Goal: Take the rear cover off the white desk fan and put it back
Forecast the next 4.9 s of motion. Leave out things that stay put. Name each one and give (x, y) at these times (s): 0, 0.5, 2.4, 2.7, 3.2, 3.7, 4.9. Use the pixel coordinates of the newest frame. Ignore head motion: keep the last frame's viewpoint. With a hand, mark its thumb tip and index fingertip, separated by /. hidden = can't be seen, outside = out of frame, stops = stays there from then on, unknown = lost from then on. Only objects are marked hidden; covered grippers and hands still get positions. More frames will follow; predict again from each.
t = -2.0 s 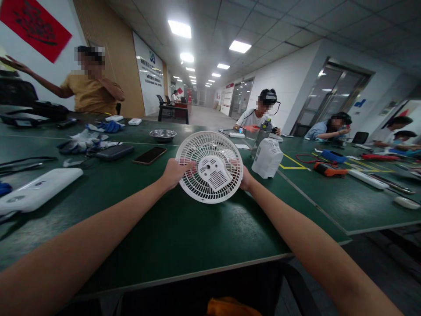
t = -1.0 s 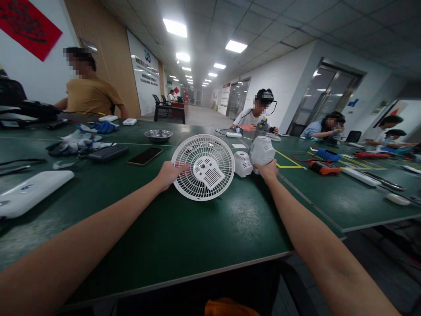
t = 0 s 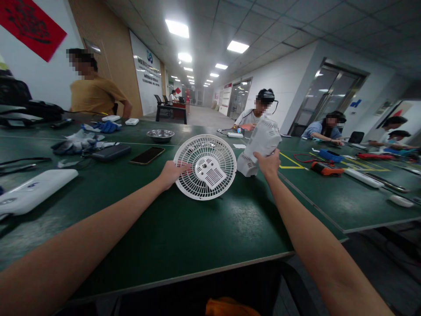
white fan grille with motor: (205, 167) (204, 166) (204, 167) (204, 167) (204, 168) (205, 167) (206, 157)
white vented rear motor cover: (245, 166) hidden (276, 143) (278, 142) (246, 142) (236, 163) (227, 157)
translucent white plastic housing: (262, 143) (252, 150) (267, 155) stops
left hand: (192, 165)/(191, 165) (192, 165)/(190, 164) (192, 165)/(190, 164) (192, 165)/(190, 164) (192, 165)/(190, 165) (192, 165)/(190, 166) (176, 149)/(188, 161)
right hand: (254, 153)/(268, 150) (246, 159)/(262, 153) (269, 151)/(284, 145) (272, 148)/(286, 147) (246, 153)/(260, 144) (232, 168)/(240, 164) (224, 158)/(218, 157)

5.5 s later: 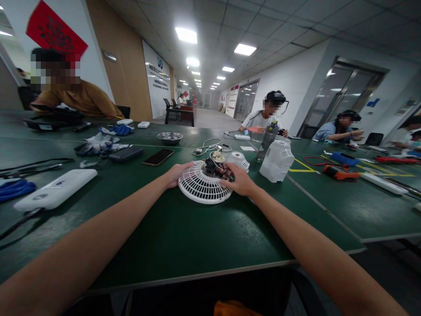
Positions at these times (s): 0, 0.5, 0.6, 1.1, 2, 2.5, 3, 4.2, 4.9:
white vented rear motor cover: (239, 162) (239, 162) (239, 162) (239, 162) (239, 162) (239, 162) (239, 162) (236, 162) (216, 166)
right hand: (219, 180)/(221, 164) (225, 168)/(224, 164) (225, 166)/(224, 165) (227, 164)/(225, 164) (224, 163)/(224, 169) (224, 168)/(223, 164) (224, 166)/(223, 165) (237, 166)/(243, 162) (222, 176)/(226, 152)

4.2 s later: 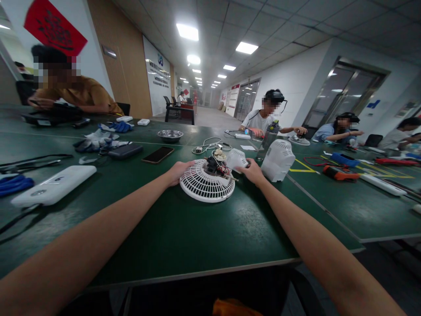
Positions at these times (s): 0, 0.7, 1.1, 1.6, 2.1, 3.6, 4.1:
white fan grille with motor: (207, 179) (207, 182) (207, 187) (207, 189) (207, 188) (212, 184) (212, 184)
white vented rear motor cover: (237, 161) (218, 164) (219, 165) (219, 167) (219, 166) (216, 171) (222, 162)
left hand: (195, 163)/(197, 165) (198, 164)/(199, 157) (210, 175)/(207, 165) (212, 176)/(207, 169) (211, 178)/(208, 167) (211, 188)/(212, 151) (203, 164)/(204, 152)
right hand: (238, 165)/(243, 161) (223, 175)/(227, 151) (223, 177)/(227, 150) (222, 178)/(225, 150) (221, 179)/(225, 153) (220, 182)/(221, 153) (226, 173)/(231, 148)

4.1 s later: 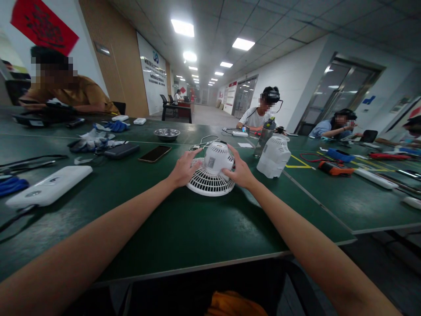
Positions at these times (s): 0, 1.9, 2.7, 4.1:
white fan grille with motor: (210, 178) (215, 163) stops
white vented rear motor cover: (219, 159) hidden (251, 163) hidden
translucent white plastic housing: (274, 156) (274, 156) (274, 155) (264, 146)
left hand: (200, 161)/(201, 149) (203, 166)/(200, 166) (200, 167)/(199, 168) (201, 167)/(199, 169)

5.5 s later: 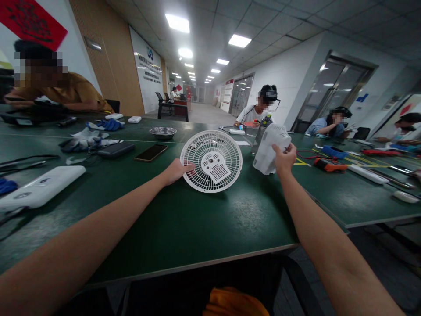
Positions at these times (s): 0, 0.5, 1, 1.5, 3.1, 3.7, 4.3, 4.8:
white fan grille with motor: (211, 162) (211, 161) (212, 161) (211, 161) (213, 159) (203, 167) (205, 173) (207, 174)
white vented rear motor cover: (278, 138) (269, 130) (244, 156) (244, 160) (235, 155) stops
left hand: (197, 166)/(195, 168) (197, 166)/(196, 168) (198, 165)/(195, 169) (198, 165)/(196, 169) (195, 153)/(197, 157) (187, 154)/(193, 156) (193, 157)/(194, 163) (192, 158)/(190, 167)
right hand: (274, 145)/(287, 142) (267, 142)/(285, 132) (237, 161)/(247, 156) (237, 162)/(244, 156) (226, 154)/(221, 152) (217, 172)/(219, 158) (223, 168)/(222, 155) (234, 164)/(241, 148)

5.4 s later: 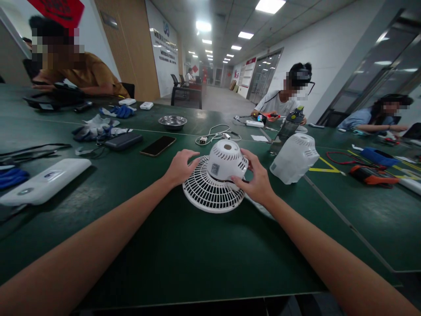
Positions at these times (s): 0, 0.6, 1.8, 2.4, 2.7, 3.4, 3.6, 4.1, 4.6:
white fan grille with motor: (214, 186) (212, 194) (210, 197) (211, 196) (216, 189) (221, 188) (221, 188) (219, 177) (226, 161)
white vented rear motor cover: (227, 162) (227, 169) (225, 171) (224, 170) (228, 170) (225, 174) (226, 173) (231, 159) (244, 157)
left hand: (202, 160)/(203, 155) (215, 184)/(215, 166) (215, 186)/(217, 166) (216, 187)/(218, 164) (215, 177)/(218, 153) (222, 192)/(224, 151) (222, 195)/(224, 152) (204, 159)/(204, 151) (196, 150)/(200, 149)
right hand: (232, 178)/(239, 150) (232, 186)/(236, 152) (230, 188)/(232, 156) (228, 187)/(232, 155) (231, 188)/(240, 149) (235, 190)/(233, 156) (233, 191)/(232, 157) (234, 179)/(245, 147) (251, 161)/(242, 159)

